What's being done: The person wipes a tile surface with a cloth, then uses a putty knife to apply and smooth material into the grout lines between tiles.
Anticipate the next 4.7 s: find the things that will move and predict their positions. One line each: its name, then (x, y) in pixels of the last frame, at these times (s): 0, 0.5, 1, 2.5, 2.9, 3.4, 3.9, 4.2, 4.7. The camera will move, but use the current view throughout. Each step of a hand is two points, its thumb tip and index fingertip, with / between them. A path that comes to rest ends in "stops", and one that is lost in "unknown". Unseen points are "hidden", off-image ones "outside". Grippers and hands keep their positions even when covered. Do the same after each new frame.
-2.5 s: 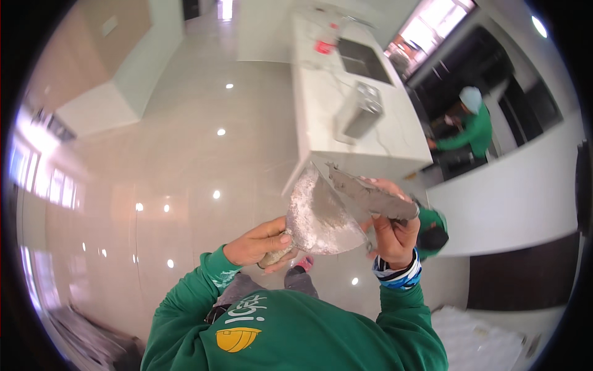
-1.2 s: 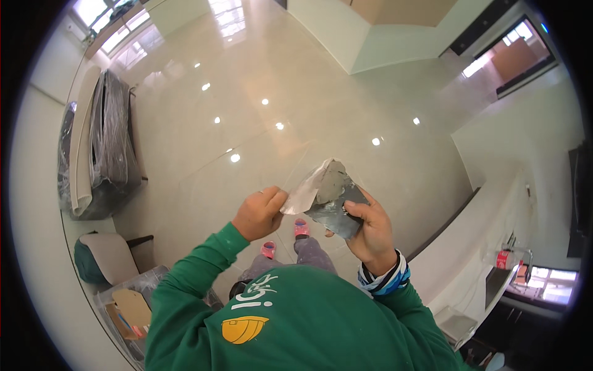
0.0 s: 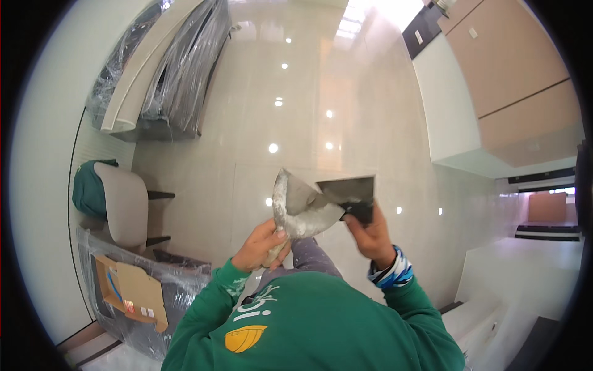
wide grout-crusted putty knife with handle: (296, 211) (255, 79) (281, 25) outside outside outside outside outside outside
flat dark metal scraper: (352, 196) (320, 87) (295, 11) (343, 33) (346, 28) outside outside outside outside
left hand: (284, 232)/(297, 227) (254, 96)/(261, 97) (267, 37)/(270, 22) outside outside outside outside outside outside
right hand: (348, 219)/(354, 188) (327, 98)/(318, 80) (304, 6)/(290, 10) (342, 32)/(343, 33) (345, 28)/(347, 30) outside outside outside outside

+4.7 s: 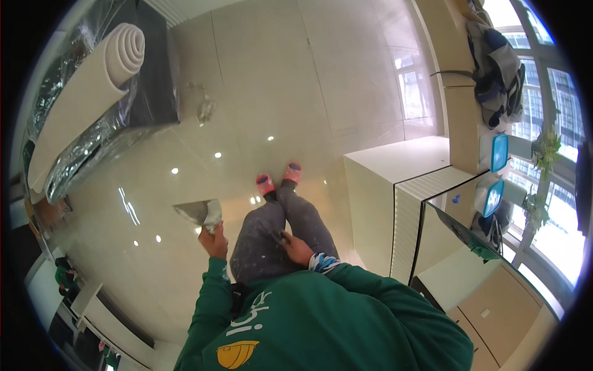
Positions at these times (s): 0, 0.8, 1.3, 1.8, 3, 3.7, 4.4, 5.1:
wide grout-crusted putty knife with handle: (204, 215) (235, 184) (235, 143) (242, 146) (228, 154) (228, 154) (229, 153) (228, 144)
flat dark metal scraper: (281, 237) (291, 166) (311, 130) (259, 144) (329, 128) (326, 136) (318, 132) (315, 127)
left hand: (218, 223)/(218, 221) (247, 186)/(247, 186) (249, 151)/(247, 151) (255, 156)/(252, 153) (239, 162)/(237, 163) (239, 162)/(237, 163) (240, 161)/(238, 162) (241, 150)/(239, 151)
right hand: (282, 241)/(280, 232) (298, 173)/(296, 177) (319, 134)/(313, 126) (272, 143)/(259, 147) (336, 131)/(331, 128) (333, 138)/(327, 134) (325, 138)/(319, 133) (320, 129)/(314, 125)

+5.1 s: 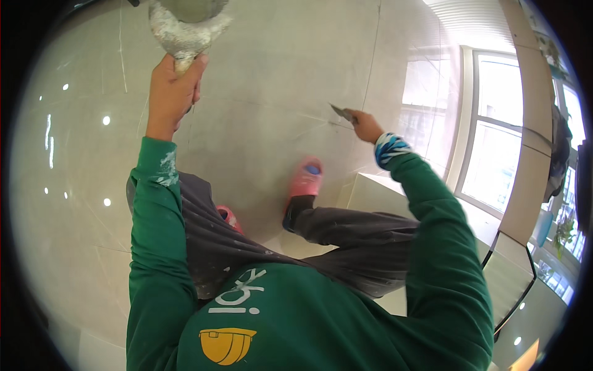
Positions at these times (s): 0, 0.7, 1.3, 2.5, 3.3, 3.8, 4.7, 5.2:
wide grout-crusted putty knife with handle: (188, 26) (186, 24) (185, 25) (151, 39) (116, 75) (112, 82) (103, 93) (117, 97)
flat dark metal scraper: (344, 114) (315, 121) (298, 116) (271, 121) (244, 106) (225, 109) (211, 105) (252, 105)
left hand: (206, 58)/(200, 62) (210, 52)/(203, 58) (208, 48)/(202, 53) (181, 55)/(176, 61) (152, 86)/(148, 92) (146, 101)/(143, 100) (132, 99)/(130, 100) (131, 94)/(129, 83)
right hand: (352, 121)/(343, 111) (330, 135)/(321, 121) (308, 133)/(303, 120) (282, 128)/(276, 114) (255, 119)/(252, 106) (235, 118)/(233, 104) (219, 112)/(214, 106) (261, 100)/(251, 101)

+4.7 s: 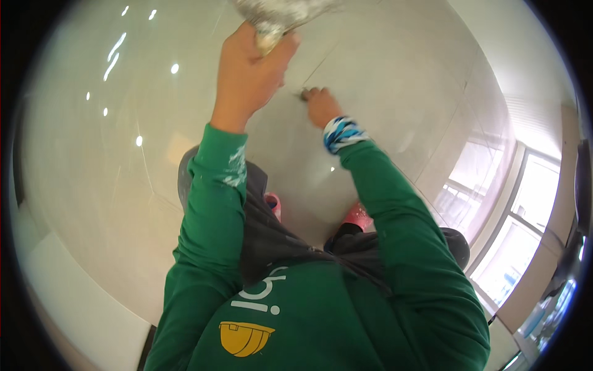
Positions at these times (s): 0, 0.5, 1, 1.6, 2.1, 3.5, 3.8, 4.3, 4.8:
wide grout-crusted putty knife with handle: (278, 13) (283, 26) (303, 29) (307, 39) (372, 30) (365, 10) (364, 11) (370, 21) (398, 57)
flat dark metal scraper: (303, 96) (337, 114) (303, 89) (384, 158) (417, 186) (396, 168) (384, 146) (411, 172) (455, 106)
left hand: (304, 35)/(292, 36) (302, 31)/(297, 24) (319, 35)/(315, 23) (335, 47)/(323, 45) (376, 67)/(364, 64) (368, 44)/(354, 43) (362, 45)/(351, 43) (364, 54)/(355, 51) (386, 84)/(382, 77)
right hand: (308, 106)/(305, 99) (347, 114)/(338, 111) (316, 88)/(307, 86) (393, 161)/(385, 156) (418, 193)/(417, 190) (393, 175)/(396, 165) (381, 158)/(383, 154) (403, 173)/(402, 172) (459, 136)/(462, 115)

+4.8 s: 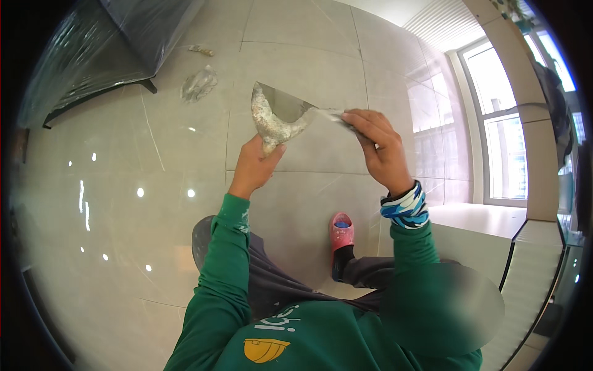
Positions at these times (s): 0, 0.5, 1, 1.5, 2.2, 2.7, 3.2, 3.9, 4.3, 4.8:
wide grout-crusted putty knife with handle: (278, 117) (285, 116) (292, 117) (269, 108) (275, 112) stops
flat dark metal scraper: (341, 120) (320, 133) (329, 137) (378, 190) (370, 186) (369, 182) (382, 178) (381, 196) (370, 202) (369, 195)
right hand: (363, 138)/(350, 122) (343, 140)/(319, 128) (350, 147)/(330, 134) (379, 197)/(380, 191) (368, 199)/(370, 191) (367, 193)/(369, 188) (382, 186)/(381, 182) (383, 204)/(381, 199) (370, 213)/(372, 205) (377, 204)/(371, 194)

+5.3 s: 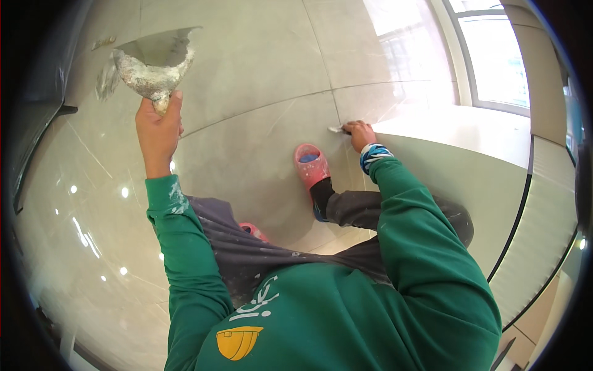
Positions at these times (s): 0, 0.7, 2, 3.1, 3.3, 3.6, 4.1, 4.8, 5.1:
wide grout-crusted putty knife with handle: (155, 68) (189, 81) (123, 138) (143, 143) stops
flat dark metal scraper: (340, 130) outside (175, 45) (163, 1) (157, 1) outside (164, 9) (168, 18) (164, 23)
left hand: (181, 90)/(176, 93) (206, 132)/(208, 128) (150, 159)/(144, 154) (156, 148)/(149, 148) stops
right hand: (356, 130)/(344, 124) outside (195, 15)/(172, 35) outside outside outside outside/(164, 7) (179, 5)/(166, 15) (174, 10)/(162, 20)

